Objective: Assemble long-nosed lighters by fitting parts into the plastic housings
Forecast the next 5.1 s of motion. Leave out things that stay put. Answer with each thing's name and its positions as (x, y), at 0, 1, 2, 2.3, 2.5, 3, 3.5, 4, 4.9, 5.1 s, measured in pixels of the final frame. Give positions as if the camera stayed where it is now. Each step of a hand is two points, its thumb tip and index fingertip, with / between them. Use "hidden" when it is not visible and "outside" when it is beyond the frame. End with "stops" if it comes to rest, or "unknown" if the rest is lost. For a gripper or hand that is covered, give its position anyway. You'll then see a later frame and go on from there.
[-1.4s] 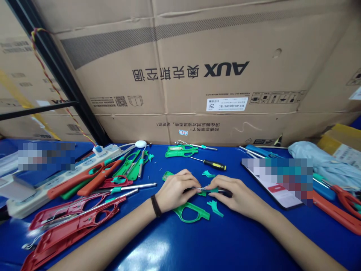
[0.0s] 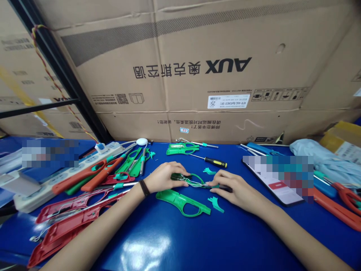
green lighter housing with metal tube and wires: (193, 181) (195, 181) (204, 184) (204, 186) (203, 185) (201, 186) (193, 183) stops
left hand: (189, 186)/(192, 177) (189, 187)/(191, 178) (203, 188)/(207, 186) (204, 187)/(207, 187) (204, 186)/(207, 187) (202, 190)/(207, 186) (186, 198)/(189, 197) (195, 194)/(200, 181) (189, 185)/(194, 186) (184, 186)/(193, 187)
right hand: (212, 190)/(207, 188) (215, 188)/(208, 186) (212, 189)/(206, 187) (221, 190)/(214, 187) (230, 190)/(224, 187) (216, 189)/(212, 191) (215, 187)/(211, 193) stops

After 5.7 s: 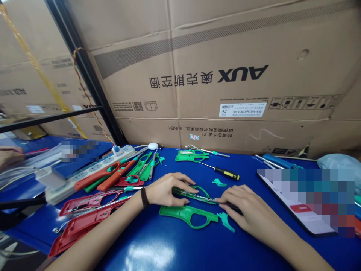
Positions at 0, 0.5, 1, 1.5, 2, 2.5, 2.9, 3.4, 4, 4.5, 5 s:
teal plastic trigger piece: (219, 182) (219, 182) (205, 194) (204, 196) (201, 196) stops
left hand: (189, 204)/(200, 193) (189, 204)/(196, 189) (190, 204)/(196, 190) (191, 205)/(196, 192) (191, 203)/(201, 180) (192, 203)/(197, 197) (192, 203)/(199, 203) (193, 204)/(200, 205) (193, 204)/(201, 205) (193, 204)/(200, 206) (194, 204)/(201, 203)
right hand: (223, 204)/(218, 205) (223, 186)/(221, 187) (213, 196)/(211, 201) (212, 195)/(210, 199) (208, 197)/(209, 203) (210, 198)/(208, 202) (210, 198)/(207, 202) (207, 199)/(206, 206) (210, 201)/(208, 208) (215, 209)/(203, 203) (214, 202)/(205, 200)

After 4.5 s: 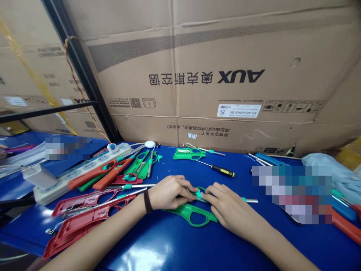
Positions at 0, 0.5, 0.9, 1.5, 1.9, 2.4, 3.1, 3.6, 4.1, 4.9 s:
right hand: (212, 204)/(201, 198) (212, 197)/(204, 196) (209, 200)/(208, 201) (208, 197)/(207, 201) (207, 197)/(206, 200) (211, 197)/(211, 198) (211, 199)/(205, 201) (210, 199)/(205, 202) (210, 198)/(205, 200) (204, 198)/(203, 202)

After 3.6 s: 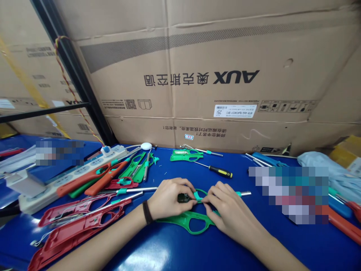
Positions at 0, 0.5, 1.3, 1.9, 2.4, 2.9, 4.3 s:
left hand: (194, 203)/(195, 203) (193, 205)/(196, 201) (190, 209)/(194, 199) (190, 199)/(193, 193) (179, 201)/(178, 196) (177, 208)/(179, 198) (199, 198)/(196, 197)
right hand: (208, 202)/(203, 205) (208, 201)/(203, 204) (202, 201)/(201, 205) (201, 202)/(200, 205) (201, 203)/(195, 193) (200, 202)/(195, 194) (209, 199)/(205, 201)

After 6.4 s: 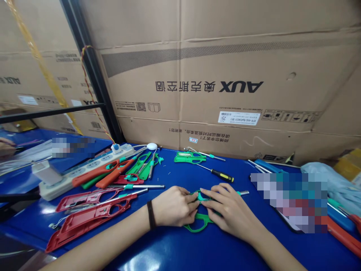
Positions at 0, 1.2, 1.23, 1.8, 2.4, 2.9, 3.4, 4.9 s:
empty green housing half: (191, 223) (191, 223) (191, 223) (191, 223) (191, 222) (187, 225) (192, 170) (202, 191)
left hand: (197, 209)/(198, 206) (198, 207)/(195, 207) (199, 208)/(194, 208) (199, 208)/(196, 205) (192, 220)/(195, 215) (174, 233)/(187, 219) (192, 179)/(191, 166) (199, 199)/(202, 185)
right hand: (208, 206)/(201, 205) (204, 205)/(200, 206) (204, 206)/(200, 206) (215, 192)/(211, 194) (218, 191)/(216, 194) (220, 189)/(219, 193) (212, 203)/(212, 200) (215, 192)/(211, 183)

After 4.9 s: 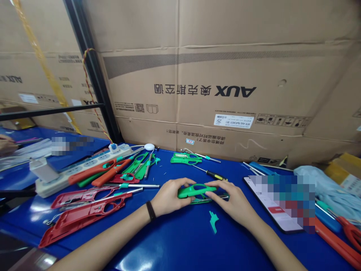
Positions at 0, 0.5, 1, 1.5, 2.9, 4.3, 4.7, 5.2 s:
empty green housing half: (195, 190) (195, 194) (188, 180) (192, 186) (193, 188) (195, 192) stops
left hand: (192, 199)/(196, 185) (194, 208)/(195, 187) (192, 188)/(190, 178) (195, 197)/(193, 183) (194, 199)/(195, 186) (199, 205)/(196, 189) (195, 205)/(197, 189) (193, 204)/(197, 190)
right hand: (208, 193)/(205, 183) (205, 201)/(203, 192) (208, 189)/(212, 187) (203, 206)/(198, 208) (204, 201)/(198, 203) (203, 203)/(201, 208) stops

